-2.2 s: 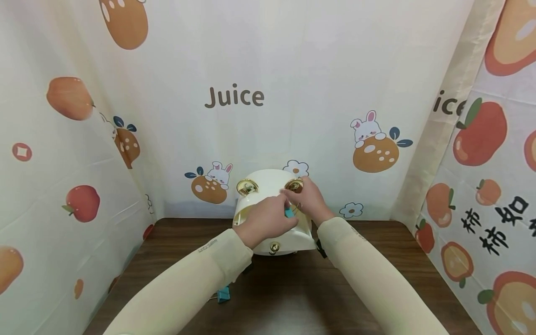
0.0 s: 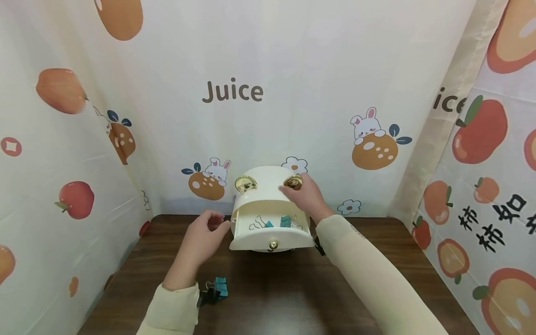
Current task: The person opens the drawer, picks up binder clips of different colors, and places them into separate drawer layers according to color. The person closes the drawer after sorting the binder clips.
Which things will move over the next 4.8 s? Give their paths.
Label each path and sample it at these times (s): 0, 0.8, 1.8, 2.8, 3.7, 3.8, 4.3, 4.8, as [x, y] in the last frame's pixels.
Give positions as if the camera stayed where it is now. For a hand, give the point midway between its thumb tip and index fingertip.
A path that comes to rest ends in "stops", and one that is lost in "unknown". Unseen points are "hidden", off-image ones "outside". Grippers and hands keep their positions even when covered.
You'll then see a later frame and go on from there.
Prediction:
teal binder clip: [221, 288] [221, 288] [221, 288] [221, 281] [214, 248] [213, 243] [219, 218] [242, 204]
left hand: [225, 221] [223, 256] [224, 275] [221, 285] [216, 250] [215, 244] [221, 218] [244, 207]

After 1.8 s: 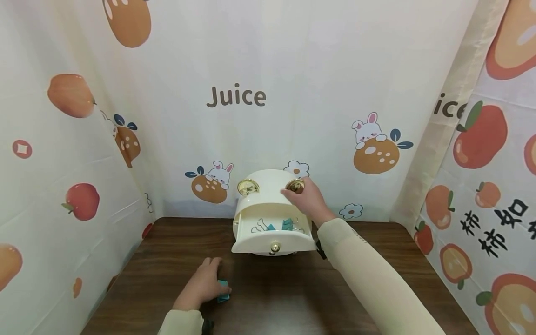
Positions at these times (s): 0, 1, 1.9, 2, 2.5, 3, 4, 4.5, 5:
teal binder clip: [223, 290] [223, 283] [216, 250] [215, 245] [222, 219] [244, 206] [278, 210] stops
left hand: [226, 278] [223, 288] [218, 252] [217, 246] [223, 220] [246, 209] [280, 213] [274, 218] [278, 217]

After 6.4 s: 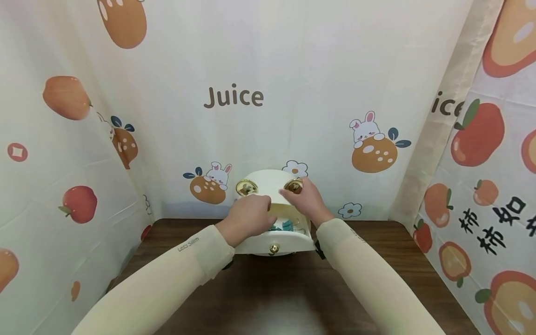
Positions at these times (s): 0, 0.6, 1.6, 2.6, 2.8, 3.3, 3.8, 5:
cream drawer with gold knob: [274, 236] [274, 236] [273, 236] [271, 228] [270, 225] [270, 217] stops
left hand: [270, 217] [269, 210] [278, 260] [276, 245] [275, 240] [274, 232] [274, 225] [269, 240]
right hand: [288, 189] [287, 188] [288, 188] [288, 188] [288, 188] [287, 188] [288, 188] [299, 184]

